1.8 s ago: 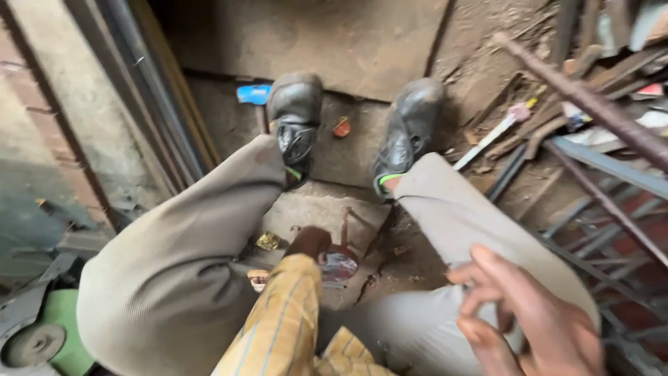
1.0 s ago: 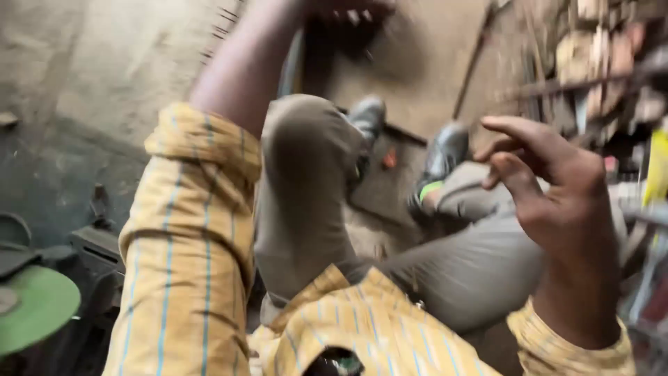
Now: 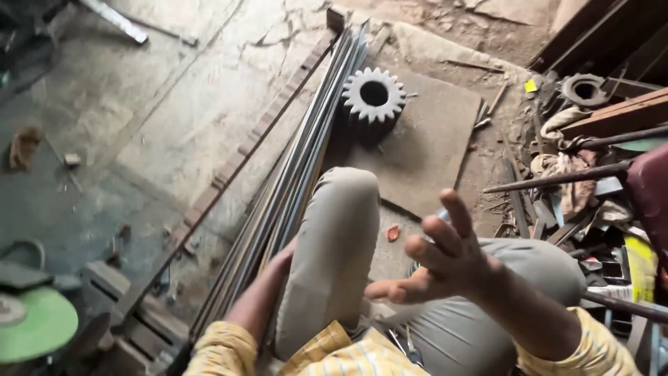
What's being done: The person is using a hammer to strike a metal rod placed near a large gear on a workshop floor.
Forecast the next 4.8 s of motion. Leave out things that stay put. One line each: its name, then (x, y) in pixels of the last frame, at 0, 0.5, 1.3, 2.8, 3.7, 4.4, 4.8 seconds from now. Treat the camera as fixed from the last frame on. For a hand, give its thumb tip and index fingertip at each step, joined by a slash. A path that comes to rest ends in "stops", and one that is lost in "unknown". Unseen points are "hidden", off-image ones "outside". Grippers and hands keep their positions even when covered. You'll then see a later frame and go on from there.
blue-headed hammer with wooden handle: hidden hidden hidden (503, 94) (458, 160) (450, 170) (459, 187)
left hand: (342, 214)/(349, 215) (337, 248)/(343, 251) (331, 259)/(336, 262) (482, 131)/(456, 105) (331, 214)/(306, 182) (316, 209)/(308, 186) (313, 212)/(304, 186)
right hand: (373, 298)/(394, 301) (404, 225)/(443, 173) (630, 6)/outside (474, 113)/(469, 118) (465, 161)/(458, 154) (461, 166)/(450, 164) (467, 184)/(457, 184)

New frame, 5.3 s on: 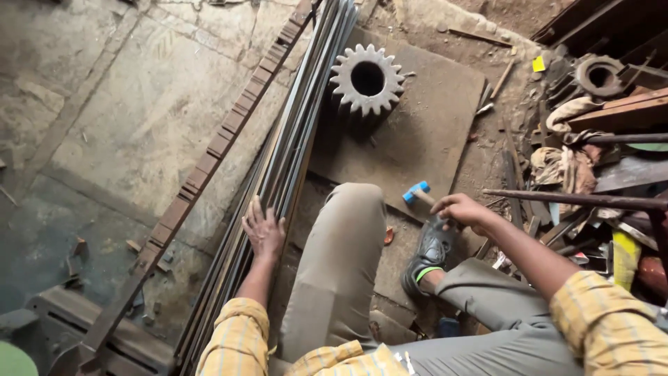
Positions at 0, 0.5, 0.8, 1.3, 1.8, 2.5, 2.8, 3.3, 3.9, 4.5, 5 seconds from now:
blue-headed hammer with wooden handle: (430, 202) (413, 180) (409, 183) (410, 187) (407, 186) (406, 186) (407, 188) (406, 187) (405, 190) (406, 189) (409, 185)
long thin metal rod: hidden hidden hidden hidden hidden (291, 143) (338, 94) (354, 98) (346, 115) (355, 101) (360, 83)
left hand: (285, 219)/(271, 202) (246, 231)/(234, 225) (244, 243)/(236, 243) (246, 247)/(240, 245) (246, 247)/(240, 247) (247, 242)/(244, 251) (293, 189)/(292, 191) (313, 182)/(312, 177) (295, 235)/(298, 236) (311, 202)/(314, 209) (330, 163)/(327, 166)
right hand: (444, 214)/(434, 213) (432, 187)/(420, 177) (423, 188)/(413, 178) (409, 192)/(410, 187) (410, 191)/(407, 181) (408, 191)/(406, 181) (404, 190)/(410, 183) (408, 189)/(411, 181) (409, 190)/(411, 181) (409, 194)/(411, 185) (418, 195)/(421, 188)

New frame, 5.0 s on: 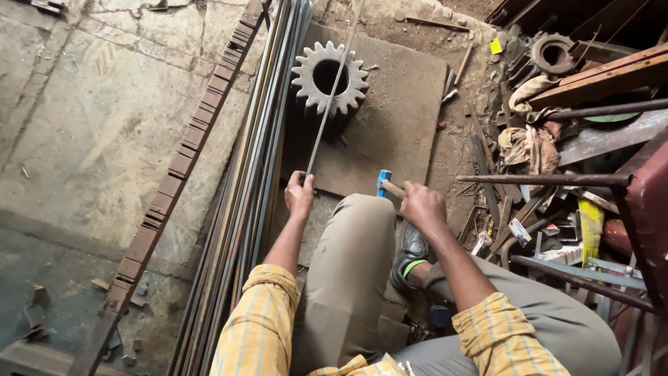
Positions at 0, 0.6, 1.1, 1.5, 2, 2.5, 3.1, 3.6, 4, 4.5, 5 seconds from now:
blue-headed hammer with wooden handle: (396, 190) (396, 191) (396, 193) (393, 190) (401, 195) (413, 203) (406, 201) stops
long thin metal rod: (334, 89) (334, 89) (337, 90) (360, 81) (417, 37) (354, 84) (339, 70) (332, 85) (332, 80) (334, 83) (335, 94)
left hand: (311, 175)/(308, 178) (311, 175)/(308, 176) (317, 176)/(310, 178) (360, 130)/(363, 137) (416, 54)/(437, 61) (339, 137)/(349, 156) (309, 183)/(304, 191) (312, 185)/(305, 193) (309, 186)/(302, 194) (304, 187)/(297, 195) (301, 188)/(293, 191)
right hand: (405, 200)/(407, 192) (408, 203)/(409, 192) (405, 203)/(407, 193) (396, 201)/(398, 194) (410, 207)/(404, 198) (423, 216)/(422, 205) (407, 217)/(411, 205) stops

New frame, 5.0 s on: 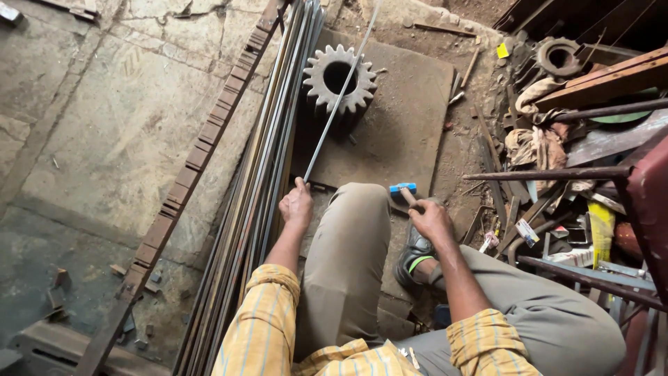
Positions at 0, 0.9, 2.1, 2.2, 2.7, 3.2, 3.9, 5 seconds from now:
blue-headed hammer with wooden handle: (410, 200) (410, 200) (409, 198) (409, 198) (410, 197) (396, 220) (398, 215) (390, 227)
long thin metal rod: (342, 91) (338, 107) (337, 106) (337, 106) (339, 93) (349, 73) (403, 49) (337, 115)
left hand: (308, 183)/(300, 186) (313, 183)/(305, 186) (315, 183)/(308, 188) (315, 182)/(308, 187) (315, 182)/(308, 188) (312, 167)/(305, 173) (378, 86)/(371, 92) (297, 192)/(293, 203)
right hand: (409, 210)/(415, 203) (411, 211)/(416, 204) (411, 211)/(415, 204) (411, 211)/(415, 204) (410, 210)/(414, 203) (390, 249)/(390, 239) (396, 242)/(390, 231) (374, 268)/(378, 254)

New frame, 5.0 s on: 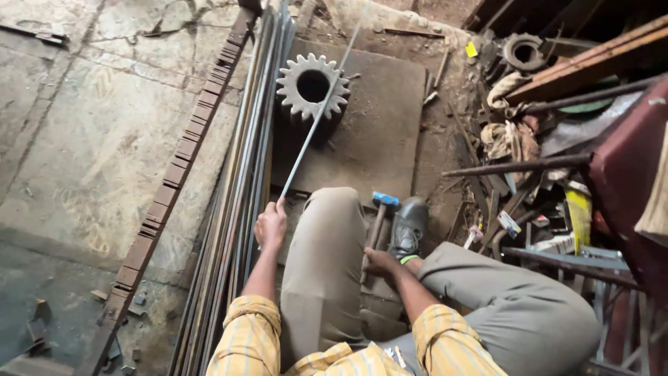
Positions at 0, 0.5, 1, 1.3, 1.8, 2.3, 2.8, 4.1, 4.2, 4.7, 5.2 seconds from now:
blue-headed hammer with wooden handle: (377, 229) (381, 228) (380, 225) (379, 228) (381, 219) (394, 205) (400, 198) (403, 192) (402, 190) (392, 204) (396, 193)
long thin metal rod: (315, 123) (328, 100) (326, 98) (328, 97) (327, 94) (321, 116) (324, 119) (369, 156) (389, 165) (341, 148) (327, 106)
left hand: (282, 200)/(279, 211) (283, 197)/(282, 209) (285, 198)/(285, 206) (286, 197)/(286, 206) (286, 199)/(286, 208) (285, 202)/(284, 206) (289, 204)/(291, 210) (364, 232)/(370, 246) (384, 221)/(395, 236) (302, 229)/(310, 241) (291, 237)/(280, 245)
right hand: (364, 269)/(367, 256) (367, 271)/(369, 267) (364, 260)/(366, 256) (360, 282)/(358, 270) (363, 256)/(371, 263) (399, 215)/(401, 202) (402, 198)/(406, 191) (401, 203)/(404, 198) (402, 202)/(406, 198) (413, 218)/(408, 215) (421, 216)/(405, 203)

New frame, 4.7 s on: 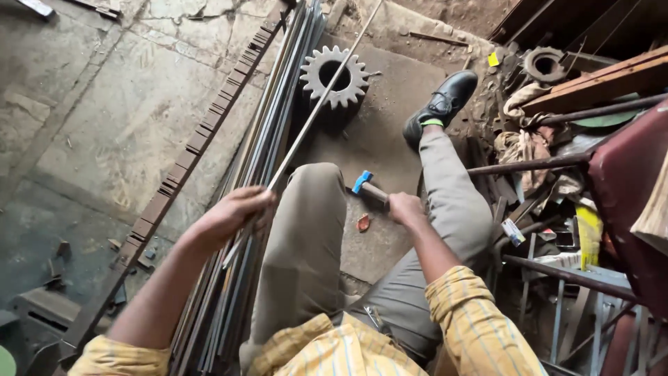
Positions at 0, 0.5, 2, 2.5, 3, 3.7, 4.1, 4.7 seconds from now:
blue-headed hammer with wooden handle: (378, 194) (381, 185) (393, 177) (391, 176) (389, 177) (393, 176) (391, 176) (395, 184)
long thin metal rod: (311, 120) (327, 96) hidden hidden outside (335, 100) (332, 100) (335, 88)
left hand: (269, 187)/(275, 199) (279, 213)/(269, 220) unknown
right hand: (396, 210)/(392, 207) (402, 208)/(389, 194) (411, 178)/(412, 165) (411, 178)/(413, 166) (413, 177)/(414, 168) (405, 161)/(407, 159) (409, 161)/(411, 159) outside

